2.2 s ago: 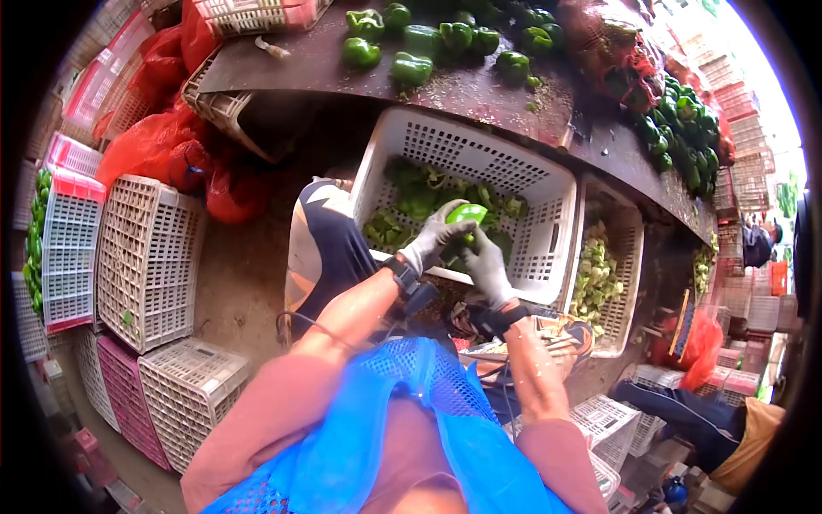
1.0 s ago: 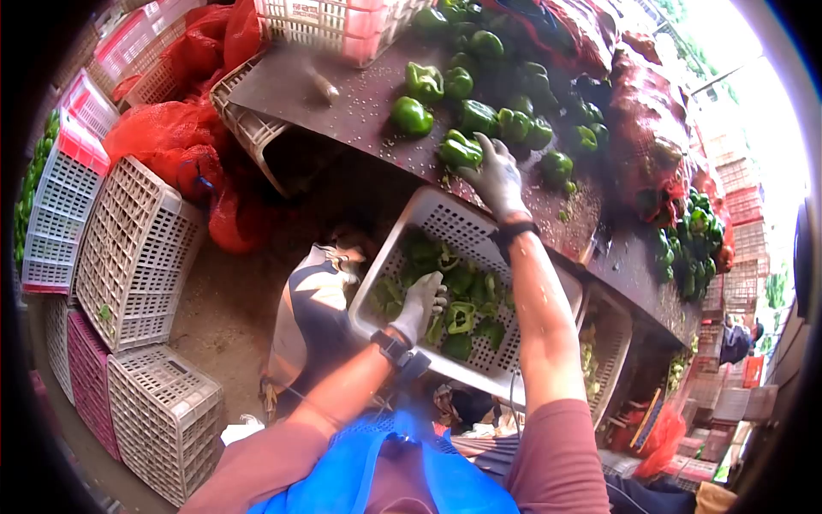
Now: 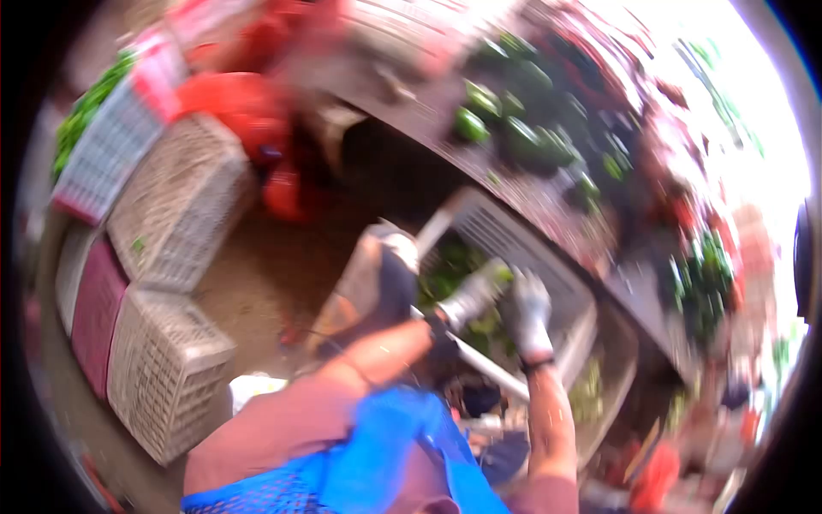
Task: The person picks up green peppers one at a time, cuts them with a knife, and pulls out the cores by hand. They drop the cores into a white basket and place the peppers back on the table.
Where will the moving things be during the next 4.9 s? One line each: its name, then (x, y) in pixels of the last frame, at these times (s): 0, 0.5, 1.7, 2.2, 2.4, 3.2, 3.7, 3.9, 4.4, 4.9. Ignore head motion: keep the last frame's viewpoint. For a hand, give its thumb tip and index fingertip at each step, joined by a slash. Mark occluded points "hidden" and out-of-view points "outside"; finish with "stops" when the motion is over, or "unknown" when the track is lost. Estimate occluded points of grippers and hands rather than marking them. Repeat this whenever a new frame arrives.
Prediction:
green bell pepper: (502, 275) (488, 314) (513, 292) (513, 285) (514, 287) hidden hidden hidden hidden hidden
green bell pepper: (518, 139) (518, 139) (518, 139) (518, 139) (518, 139) (520, 153) (551, 229) (541, 239) (526, 245) (518, 263)
left hand: (506, 276)/(509, 272) (501, 298)/(509, 290) (506, 295)/(508, 290) (510, 293)/(507, 294) (507, 298)/(502, 289) (529, 160)/(527, 134) (535, 204)/(545, 217) (544, 211)/(554, 227) (544, 238)/(544, 233) (530, 250)/(538, 251)
right hand: (506, 293)/(513, 265) (493, 304)/(496, 297) (514, 282)/(526, 285) (517, 279)/(517, 278) (521, 283)/(532, 278) (585, 312)/(593, 303) (539, 241)/(570, 226) (536, 254)/(555, 233) (510, 267)/(531, 247) (506, 284)/(507, 261)

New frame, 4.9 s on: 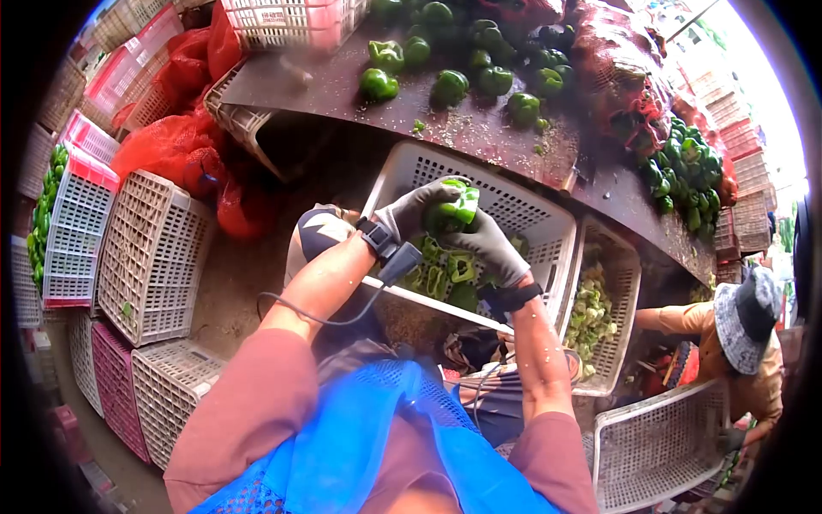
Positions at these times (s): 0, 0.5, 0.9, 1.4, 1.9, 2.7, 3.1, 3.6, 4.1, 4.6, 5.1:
green bell pepper: (453, 206) (464, 191) (473, 201) (464, 213) hidden hidden hidden hidden hidden hidden hidden
green bell pepper: (523, 108) (523, 108) (523, 108) (523, 108) (523, 108) (464, 185) (473, 195) (454, 207) (455, 205) (484, 212) (492, 231)
left hand: (459, 187)/(472, 186) (463, 181)/(475, 164) (475, 199)/(472, 171) (474, 206)/(457, 181) (468, 195)/(466, 199) (451, 165)/(476, 172) (461, 175)/(479, 181) (446, 180)/(457, 179) (449, 182)/(453, 172) (487, 211)/(481, 200) (478, 234)/(483, 221)
right hand: (445, 232)/(441, 207) (452, 212)/(460, 199) (467, 219)/(482, 212) (558, 247)/(569, 246) (524, 121)/(551, 103) (487, 187)/(474, 183) (480, 224)/(466, 197) (456, 223)/(452, 198) (453, 209)/(452, 204) (499, 204)/(484, 199) (506, 214)/(493, 219)

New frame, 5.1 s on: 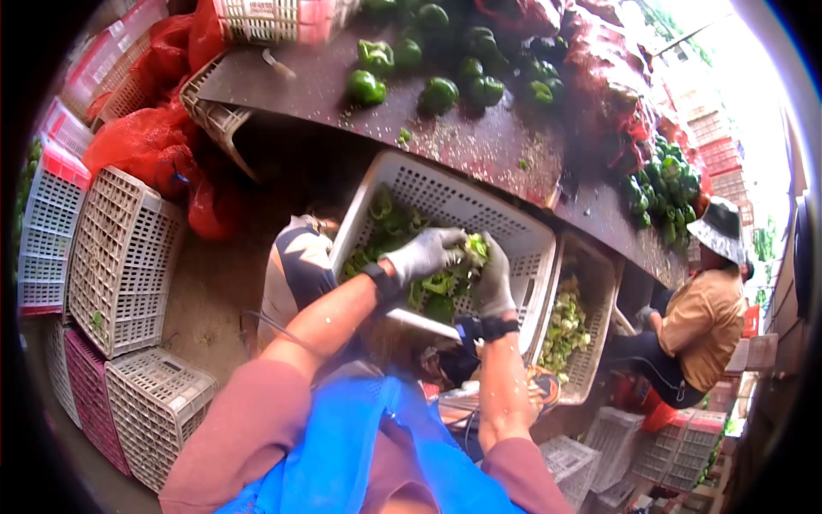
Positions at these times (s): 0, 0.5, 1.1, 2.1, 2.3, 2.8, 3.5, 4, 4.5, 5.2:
green bell pepper: (438, 95) (438, 95) (449, 130) (437, 225) (444, 244) (437, 257) (458, 253) (474, 245) (468, 261) hidden
left hand: (464, 254)/(468, 239) (452, 213)/(442, 201) (401, 163)/(407, 170) (444, 214)/(443, 198) (447, 231)/(444, 214) (436, 238)/(437, 240) (468, 261)/(468, 233) (477, 256)/(462, 230) (476, 276)/(474, 260) (483, 170)/(478, 146)
right hand: (493, 234)/(479, 238) (504, 178)/(531, 161) (464, 119)/(443, 113) (445, 262)/(439, 231) (437, 270)/(439, 248) (437, 254)/(447, 246) (478, 242)/(465, 241) (498, 241)/(479, 238) (488, 242)/(475, 248) (494, 271)/(488, 269)

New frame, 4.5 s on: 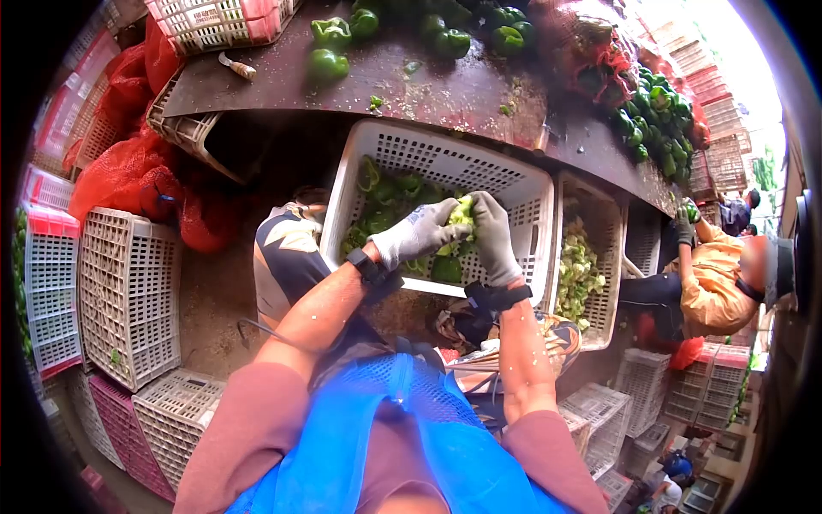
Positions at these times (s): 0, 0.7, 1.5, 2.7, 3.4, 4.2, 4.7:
green bell pepper: (327, 64) (327, 64) (459, 105) (459, 198) hidden hidden hidden
green bell pepper: (330, 32) (330, 32) (330, 32) (330, 32) (330, 32) (389, 84) (447, 182)
left hand: (471, 229)/(467, 214) (460, 119)/(450, 96) (446, 78)/(466, 81) (464, 193)/(450, 184) (421, 130)/(407, 95) (378, 94)/(393, 75) (440, 140)/(463, 155)
right hand: (477, 192)/(465, 201) (493, 222)/(487, 221) (474, 157)/(502, 130) (454, 221)/(467, 213) (586, 256)/(585, 248) (448, 153)/(450, 147) (474, 162)/(455, 156)

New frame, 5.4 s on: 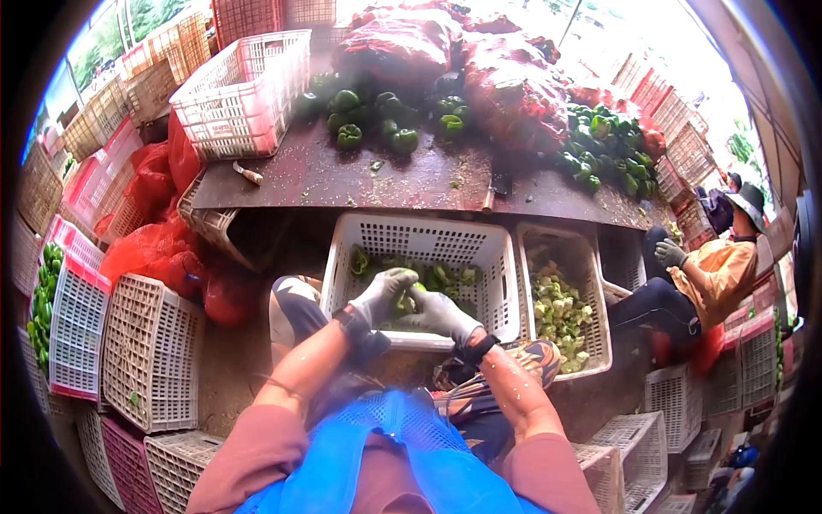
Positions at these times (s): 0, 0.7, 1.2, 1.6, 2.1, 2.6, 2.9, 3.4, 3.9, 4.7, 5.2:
green bell pepper: (410, 296) (420, 299) (423, 285) (444, 277) (439, 293) hidden hidden hidden hidden hidden hidden
green bell pepper: (450, 126) (450, 126) (450, 126) (450, 126) (450, 126) (450, 126) (450, 126) (455, 124) (452, 167) (454, 231) (441, 249)
left hand: (414, 273)/(416, 275) (416, 268)/(421, 270) (429, 257)/(425, 256) (429, 267)/(429, 261) (433, 284)/(438, 283) (424, 267)/(420, 256) (462, 192)/(461, 183) (457, 132)/(459, 121) (438, 151)/(452, 155) (460, 247)/(449, 202) (445, 260)/(441, 219)
right hand: (399, 317)/(406, 289) (406, 325)/(425, 305) (412, 310)/(423, 299) (438, 272)/(437, 269) (449, 277)/(434, 281) (551, 240)/(548, 251) (481, 186)/(495, 182) (484, 191)/(493, 183) (463, 174)/(493, 147) (470, 221)/(459, 218) (447, 248)/(447, 237)

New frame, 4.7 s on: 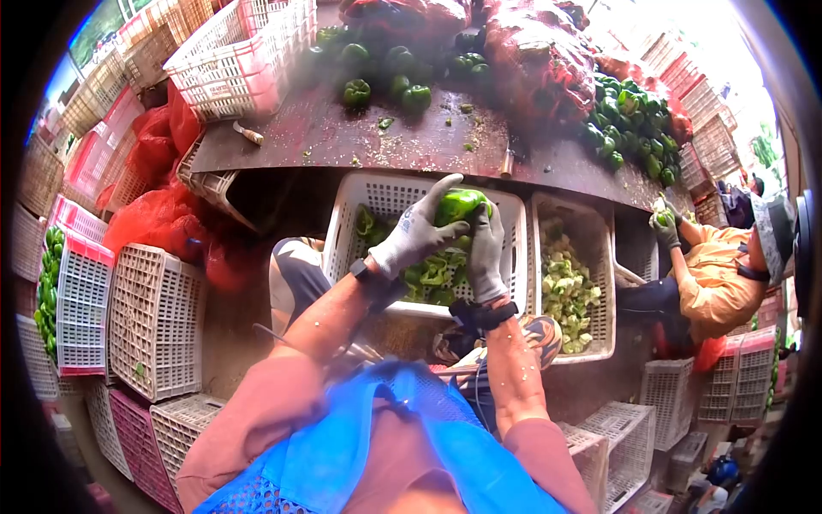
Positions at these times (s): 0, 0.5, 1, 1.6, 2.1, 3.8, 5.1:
green bell pepper: (462, 207) (447, 226) (451, 245) (484, 233) hidden hidden hidden
green bell pepper: (415, 99) (415, 99) (415, 99) (415, 99) (419, 97) (406, 241) hidden
left hand: (468, 226)/(459, 174) (451, 239)/(450, 191) (448, 248)/(456, 217) (455, 226)/(457, 216) (422, 101)/(419, 77) (398, 219)/(418, 204) (424, 222)/(417, 198)
right hand: (481, 198)/(470, 192) (454, 226)/(455, 212) (460, 233)/(439, 231) (479, 230)/(485, 215) (472, 211)/(476, 194) (467, 220)/(463, 217) (557, 241)/(541, 237)

